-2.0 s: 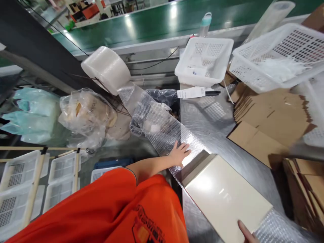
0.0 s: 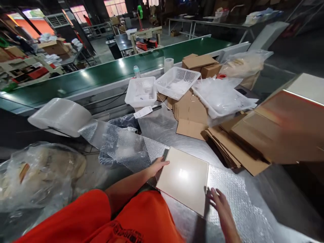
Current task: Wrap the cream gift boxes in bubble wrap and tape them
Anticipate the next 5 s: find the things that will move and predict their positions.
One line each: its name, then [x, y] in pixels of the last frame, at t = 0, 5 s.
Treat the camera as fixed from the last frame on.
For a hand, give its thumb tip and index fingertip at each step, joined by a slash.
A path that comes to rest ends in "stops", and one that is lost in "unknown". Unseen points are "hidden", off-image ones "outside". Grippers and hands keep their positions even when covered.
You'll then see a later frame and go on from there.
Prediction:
right hand: [212, 189]/[215, 190] [179, 176]/[184, 180]

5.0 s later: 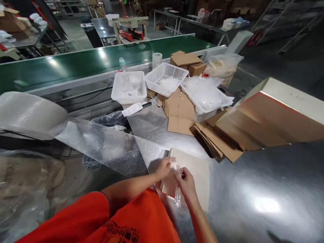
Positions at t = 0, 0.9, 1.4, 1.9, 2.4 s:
bubble wrap strip from roll: [129, 152] [126, 151] [128, 150] [130, 154] [136, 155]
left hand: [175, 162]/[178, 161] [167, 162]/[168, 165] [158, 158]/[159, 153] [177, 164]/[168, 156] [181, 163]/[168, 158]
right hand: [175, 171]/[179, 175] [186, 174]/[189, 167] [166, 172]/[167, 161] [167, 173]/[168, 160] [168, 170]/[169, 157]

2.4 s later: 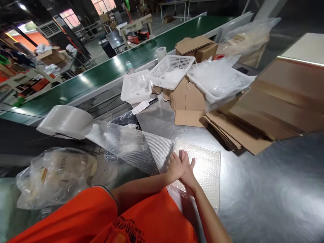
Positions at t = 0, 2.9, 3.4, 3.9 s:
cream gift box: [197, 174] [255, 217] [239, 205] [211, 204]
bubble wrap strip from roll: [142, 148] [145, 163] [144, 160] [141, 159]
left hand: [187, 156]/[175, 151] [214, 186]/[214, 185] [253, 215]/[225, 183] [204, 192]/[201, 175]
right hand: [175, 163]/[176, 150] [240, 209]/[291, 220] [239, 204]/[283, 218] [219, 202]/[236, 194]

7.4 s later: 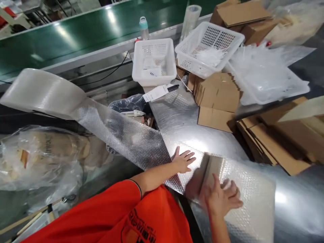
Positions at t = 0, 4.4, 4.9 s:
cream gift box: [240, 199] [250, 204] [223, 194]
bubble wrap strip from roll: [144, 145] [162, 161] [137, 149]
left hand: [193, 172]/[197, 160] [216, 202]/[211, 182] [200, 171]/[199, 168]

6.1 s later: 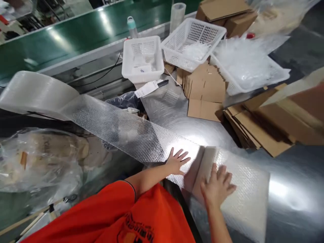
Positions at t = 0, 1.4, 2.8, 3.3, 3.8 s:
black utility knife: [163, 83] [163, 83] [168, 86] [185, 95] [193, 141]
white paper label: hidden hidden hidden [191, 94] [202, 146]
left hand: [187, 176]/[191, 159] [171, 166]/[178, 151] [169, 88]/[167, 86] [186, 94]/[187, 93] [198, 135]/[193, 136]

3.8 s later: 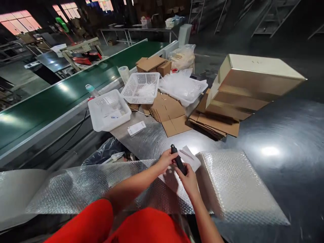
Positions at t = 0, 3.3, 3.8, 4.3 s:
bubble wrap strip from roll: [119, 182] [119, 182] [120, 179] [129, 177]
black utility knife: [178, 160] [184, 167] [189, 194] outside
white paper label: [190, 158] [156, 131] stops
left hand: [179, 153]/[177, 155] [176, 184]/[178, 162] [175, 185]/[178, 162] [163, 176]/[167, 158]
right hand: [175, 166]/[178, 165] [185, 169]/[187, 172] [190, 205]/[192, 207] outside

